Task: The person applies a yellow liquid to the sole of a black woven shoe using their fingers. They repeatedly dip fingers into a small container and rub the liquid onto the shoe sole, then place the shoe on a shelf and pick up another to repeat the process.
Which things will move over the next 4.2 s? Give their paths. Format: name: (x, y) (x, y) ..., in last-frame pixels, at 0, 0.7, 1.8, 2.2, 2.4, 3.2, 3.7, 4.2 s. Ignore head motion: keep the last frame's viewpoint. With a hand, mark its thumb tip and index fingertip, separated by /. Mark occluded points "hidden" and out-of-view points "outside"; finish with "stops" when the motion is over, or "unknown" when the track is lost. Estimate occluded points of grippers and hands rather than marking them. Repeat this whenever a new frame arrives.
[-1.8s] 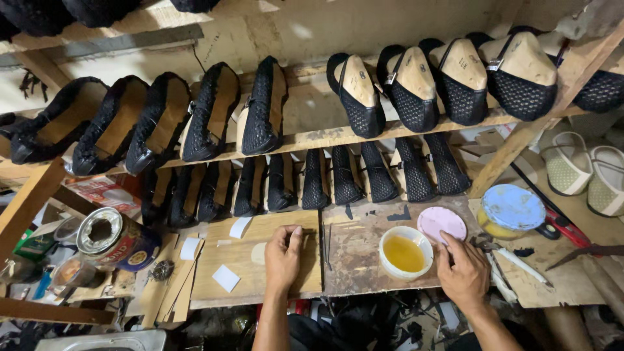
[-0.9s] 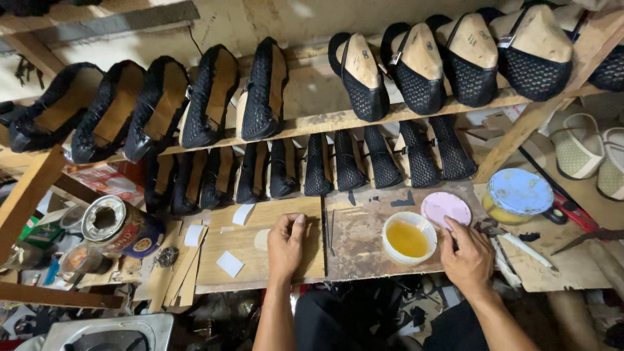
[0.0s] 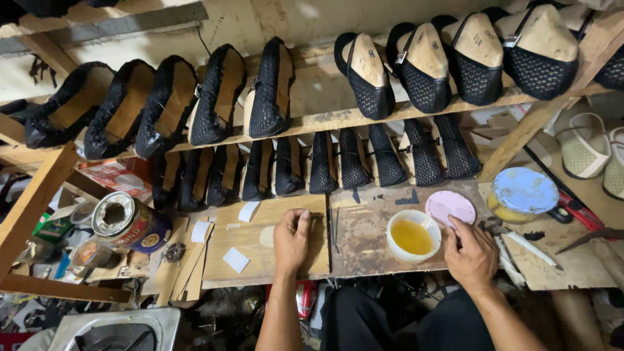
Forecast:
black woven shoe on wooden last: (367, 75) (367, 75) (367, 75) (363, 72) (349, 75) (345, 283) (349, 290) (350, 283)
left hand: (307, 213)/(307, 215) (305, 215)/(307, 215) (341, 180)/(337, 171) (379, 78)/(356, 67) (331, 89)/(341, 85) (317, 296)/(337, 265) (322, 291)/(342, 272) (321, 285)/(343, 265)
right hand: (451, 231)/(451, 217) (449, 232)/(450, 220) (444, 227)/(446, 212) (444, 225)/(446, 209) (443, 224)/(446, 207) (407, 250)/(408, 224) (399, 258)/(406, 225) (412, 249)/(418, 234)

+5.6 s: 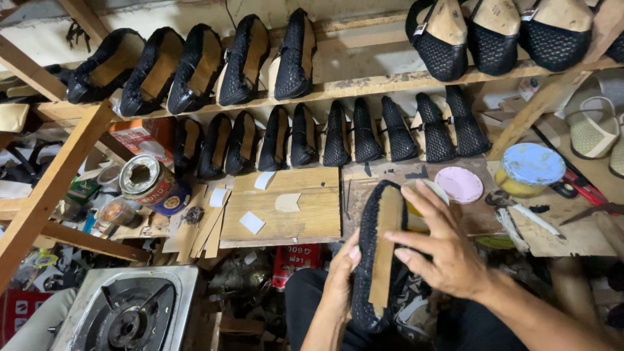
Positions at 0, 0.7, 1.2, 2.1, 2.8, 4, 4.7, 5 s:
black woven shoe on wooden last: (378, 255) (371, 249) (386, 247) (361, 244) (381, 238) (381, 245) (372, 243) (379, 247)
left hand: (357, 249)/(371, 223) (348, 241)/(364, 216) (363, 240)/(373, 215) (339, 239)/(355, 216) (358, 233)/(371, 207) (357, 234)/(376, 213) (345, 238)/(365, 214) (357, 247)/(363, 216)
right hand: (402, 252)/(391, 235) (421, 209)/(424, 209) (394, 293)/(377, 262) (407, 226)/(420, 207) (388, 316)/(371, 285) (391, 318)/(374, 303) (400, 328)/(383, 313) (390, 341)/(375, 323)

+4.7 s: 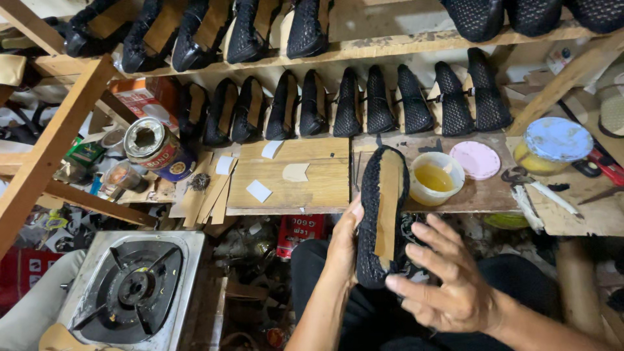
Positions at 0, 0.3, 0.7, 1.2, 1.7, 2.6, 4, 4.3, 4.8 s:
black woven shoe on wooden last: (381, 216) (388, 220) (394, 232) (366, 243) (373, 255) (394, 272) (376, 275) (391, 277) (389, 278)
left hand: (354, 209)/(375, 186) (366, 219)/(373, 189) (370, 231)/(380, 199) (342, 239)/(353, 204) (344, 225)/(369, 217) (376, 242)/(396, 216) (351, 239)/(371, 211) (369, 243)/(386, 213) (369, 248)/(385, 217)
right hand: (407, 299)/(390, 284) (395, 311)/(382, 293) (401, 280)/(386, 261) (418, 204)/(429, 174) (442, 200)/(433, 212) (412, 265)/(396, 247) (435, 196)/(432, 214) (396, 262)/(389, 219) (396, 262)/(383, 250)

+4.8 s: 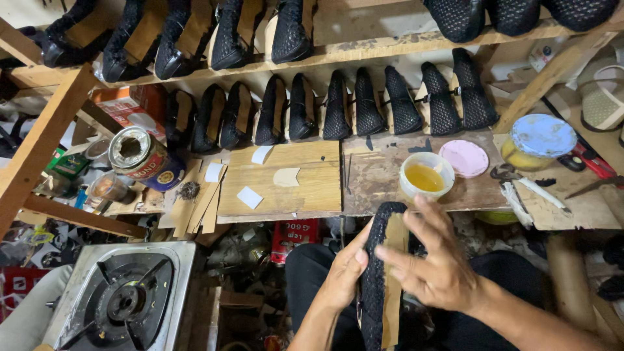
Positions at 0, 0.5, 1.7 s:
left hand: (363, 251)/(378, 219) (361, 244)/(379, 215) (368, 273)/(364, 226)
right hand: (391, 264)/(377, 253) (389, 271)/(374, 255) (388, 257)/(379, 218)

